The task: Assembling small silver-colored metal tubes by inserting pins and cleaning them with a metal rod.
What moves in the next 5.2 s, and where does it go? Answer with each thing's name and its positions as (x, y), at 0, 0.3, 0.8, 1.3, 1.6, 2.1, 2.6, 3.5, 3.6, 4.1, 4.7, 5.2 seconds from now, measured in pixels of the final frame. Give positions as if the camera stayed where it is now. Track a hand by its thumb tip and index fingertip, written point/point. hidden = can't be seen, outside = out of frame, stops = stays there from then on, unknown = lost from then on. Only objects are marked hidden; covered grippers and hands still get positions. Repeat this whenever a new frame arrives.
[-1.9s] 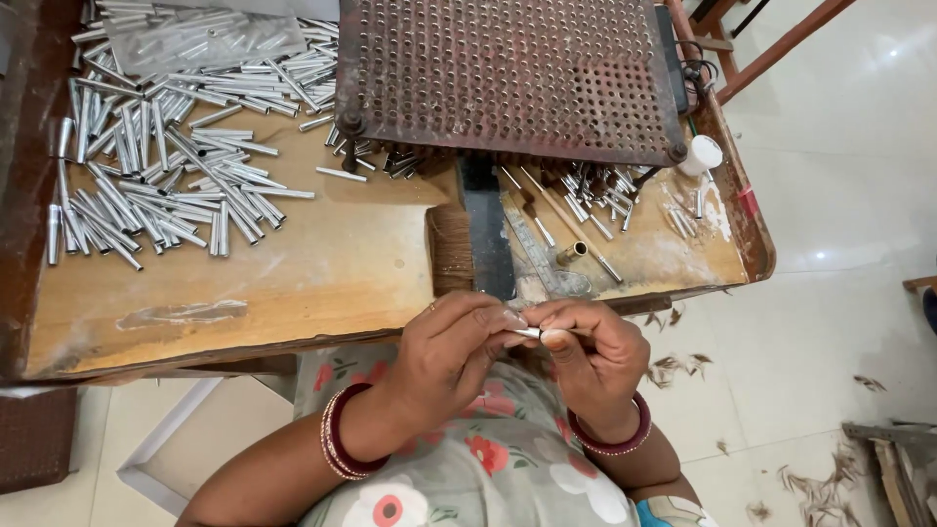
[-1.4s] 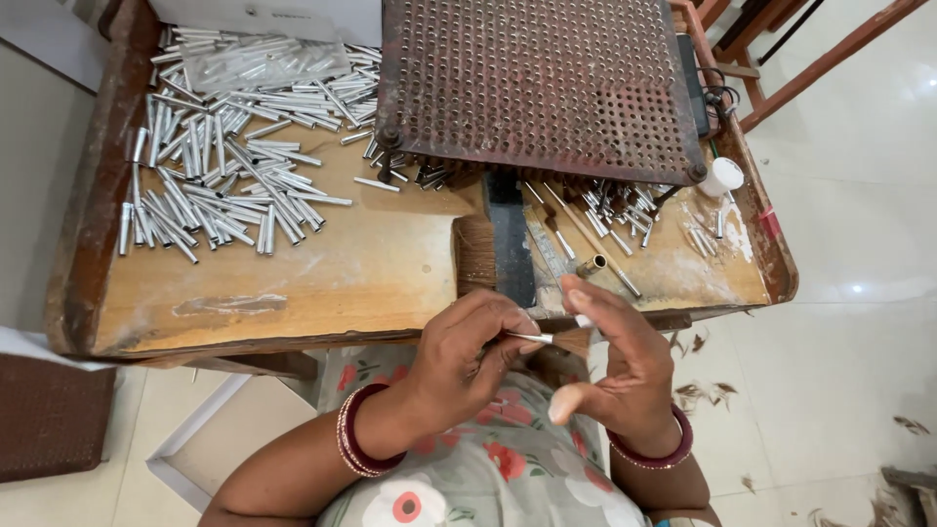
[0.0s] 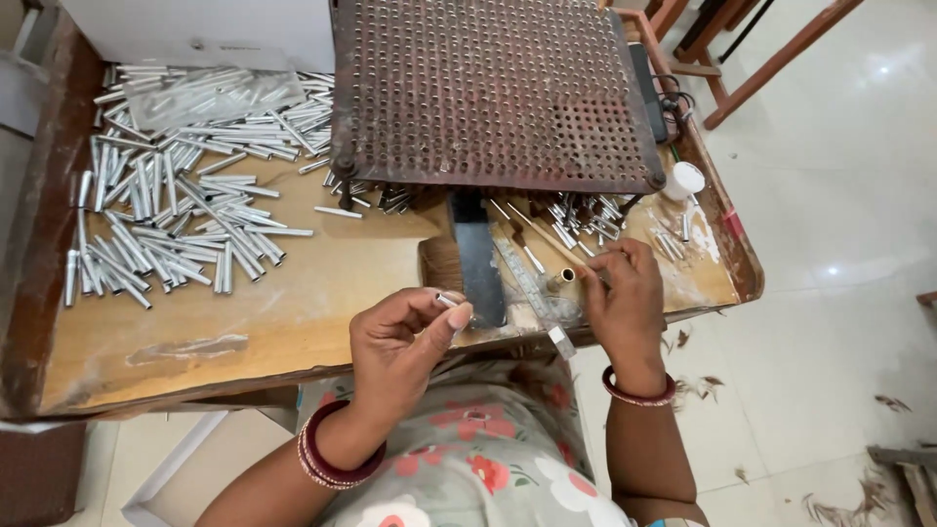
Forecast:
wooden rod with metal tip: (556, 244) (541, 312) (508, 318) (570, 247) stops
small silver metal tube: (448, 303) (425, 279) (438, 283) (499, 333) (515, 360) (511, 374) (504, 391) (579, 370) (579, 370) hidden hidden hidden
left hand: (456, 314)/(454, 307) (425, 289)/(428, 280) (443, 294)/(445, 289) (506, 350)/(495, 341) (496, 353)/(498, 338) (483, 341)/(494, 351) (506, 369)/(504, 379) (526, 412)/(511, 393) (527, 411)/(510, 394) (407, 318)/(393, 273) (414, 307)/(398, 273) (445, 317)/(438, 308)
right hand: (582, 269)/(596, 263) (594, 344)/(605, 332) (560, 348)/(567, 339) (526, 362)/(529, 324) (520, 375)/(522, 348) (517, 392)/(528, 373) (509, 391)/(517, 382) (592, 379)/(585, 364) (591, 379)/(582, 365) (558, 294)/(568, 272) (454, 311)/(463, 309) (468, 301)/(474, 298)

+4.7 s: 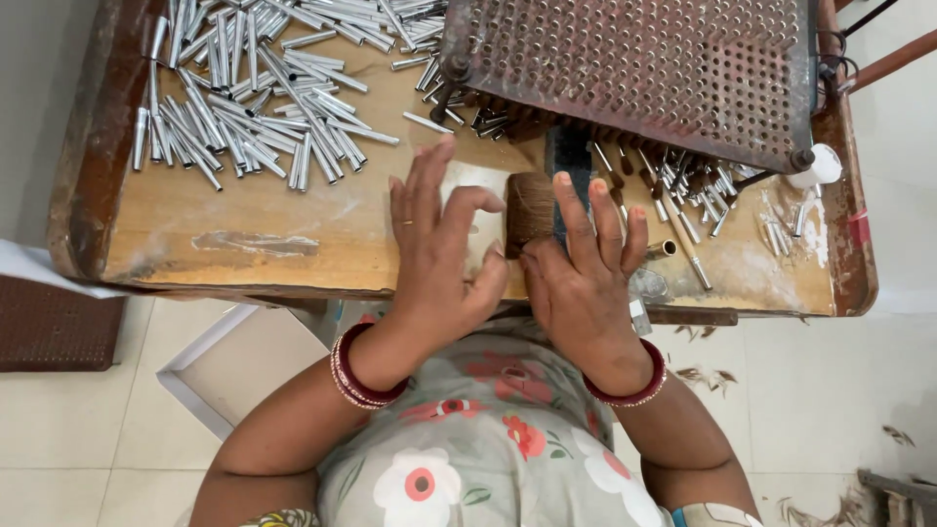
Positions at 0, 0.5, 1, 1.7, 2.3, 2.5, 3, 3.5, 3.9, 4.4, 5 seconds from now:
small tuft of brown bristles: hidden (534, 262) (584, 310) (635, 317) (679, 257) hidden hidden hidden hidden hidden (658, 303)
left hand: (494, 241)/(488, 199) (519, 259)/(513, 247) (589, 292)/(564, 301) (616, 300)/(601, 309) (656, 261)/(687, 200) (647, 264)/(691, 202) (651, 276)/(690, 193) (528, 218)/(507, 226) (515, 210)/(503, 213) (521, 215)/(509, 212) (646, 290)/(640, 291)
right hand: (528, 255)/(538, 254) (547, 247)/(554, 245) (604, 303)/(611, 301) (636, 339)/(657, 273) (699, 249)/(691, 245) (684, 251)/(679, 251) (634, 309)/(695, 227) (631, 260)/(657, 249) (631, 252)/(658, 251) (662, 233)/(674, 232) (685, 308)/(673, 298)

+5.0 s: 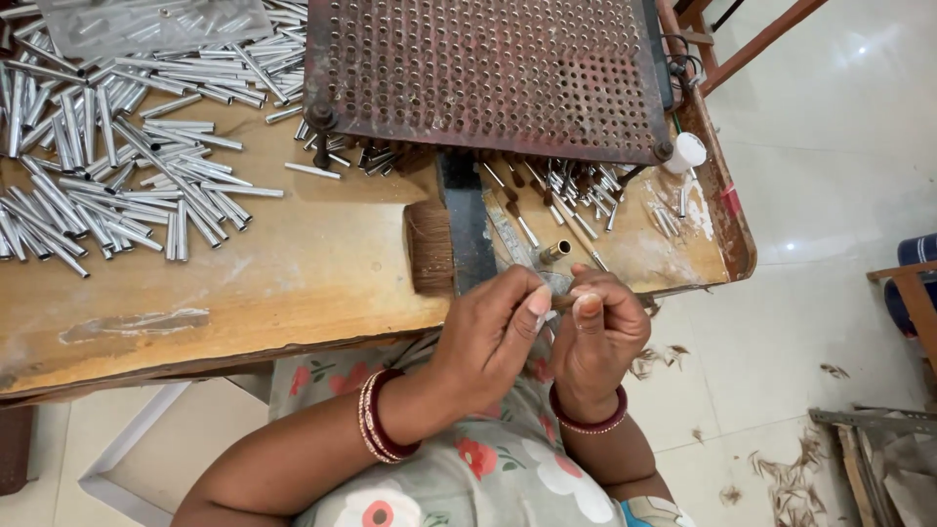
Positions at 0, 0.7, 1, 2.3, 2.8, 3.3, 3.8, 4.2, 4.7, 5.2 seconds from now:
small tuft of brown bristles: (562, 302) (575, 292) (582, 288) hidden hidden hidden hidden (498, 351) (499, 367) (494, 368)
left hand: (542, 293)/(541, 295) (525, 295)/(509, 299) (262, 77)/(267, 71) (229, 53)/outside (255, 51)/outside (250, 30)/outside (237, 25)/outside (244, 21)/outside (260, 20)/outside (249, 12)/outside
right hand: (590, 301)/(581, 293) (549, 296)/(551, 294) (611, 277)/(607, 271) (600, 275)/(597, 267) (598, 218)/(598, 217) (537, 241)/(539, 239) (483, 307)/(486, 297) (474, 352)/(484, 342) (470, 370)/(481, 353) (467, 370)/(476, 357)

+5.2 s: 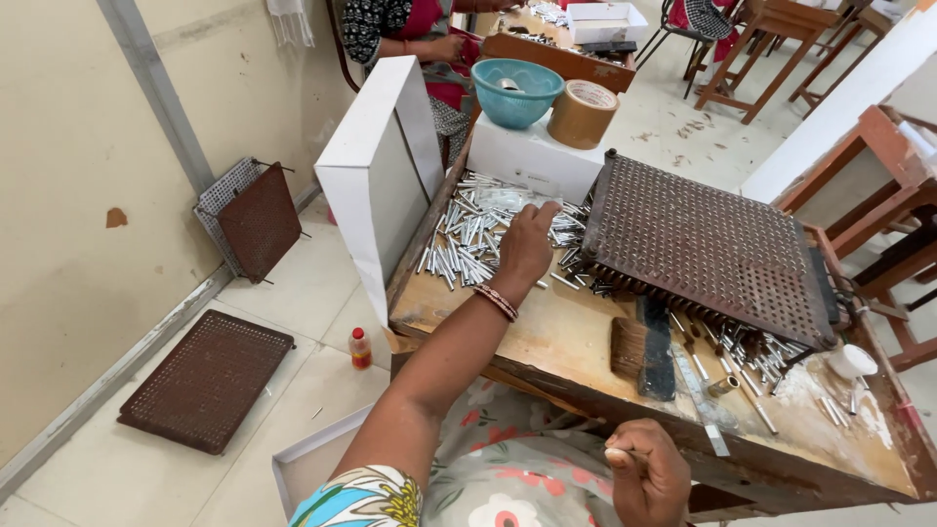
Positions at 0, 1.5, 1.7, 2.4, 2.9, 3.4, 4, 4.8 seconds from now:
wooden rod with metal tip: (741, 381) (741, 381) (741, 381) (741, 381) (741, 381) (740, 414) (650, 442) (715, 427)
small silver metal tube: hidden (648, 460) (645, 460) (640, 455) (632, 448) (587, 391) (598, 388) (547, 372)
small tuft of brown bristles: (632, 455) (670, 475) (663, 471) hidden hidden hidden hidden hidden
left hand: (544, 227)/(559, 208) (632, 458)/(638, 442) (630, 459)/(636, 444) (631, 458)/(631, 446) (631, 454)/(633, 442) (587, 397)/(587, 396) (595, 391)/(598, 392) (551, 373)/(543, 373)
right hand: (613, 445)/(620, 445) (668, 470)/(671, 467) (658, 473)/(671, 464) (657, 516)/(676, 442) (662, 474)/(666, 457) (760, 469)/(769, 469) (687, 497)/(697, 488) (807, 473)/(814, 460)

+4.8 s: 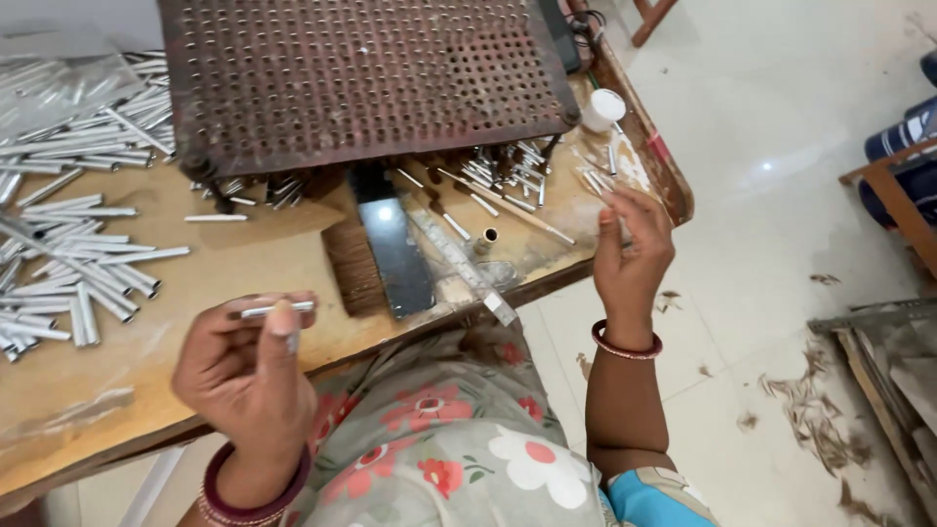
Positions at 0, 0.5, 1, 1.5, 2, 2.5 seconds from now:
small silver metal tube: (275, 309) (303, 288) (435, 329) (422, 330) hidden hidden
left hand: (280, 310)/(272, 312) (308, 293)/(297, 290) (441, 350)/(431, 339) (399, 346)/(396, 328) (260, 288)/(250, 281) (287, 265)/(274, 254)
right hand: (599, 214)/(601, 198) (587, 216)/(593, 203) (455, 356)/(454, 325) (448, 349)/(450, 334) (434, 396)/(418, 372) (420, 354)/(416, 350)

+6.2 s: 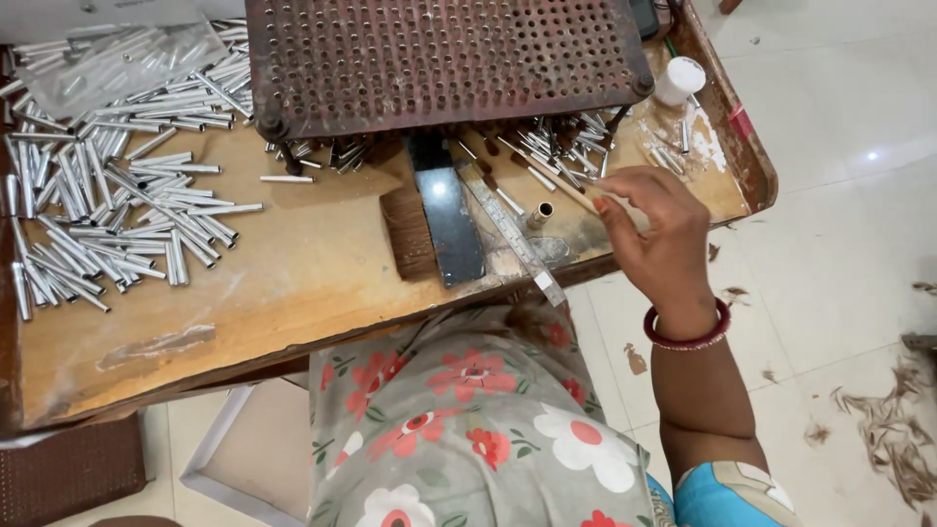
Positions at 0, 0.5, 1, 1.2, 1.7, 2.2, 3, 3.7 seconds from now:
right hand: (601, 194)/(608, 179) (564, 204)/(578, 173) (602, 187)/(603, 174) (580, 176)/(586, 161) (597, 197)/(607, 174) (525, 313)/(540, 300) (513, 322)/(529, 316) (556, 327)/(570, 315)

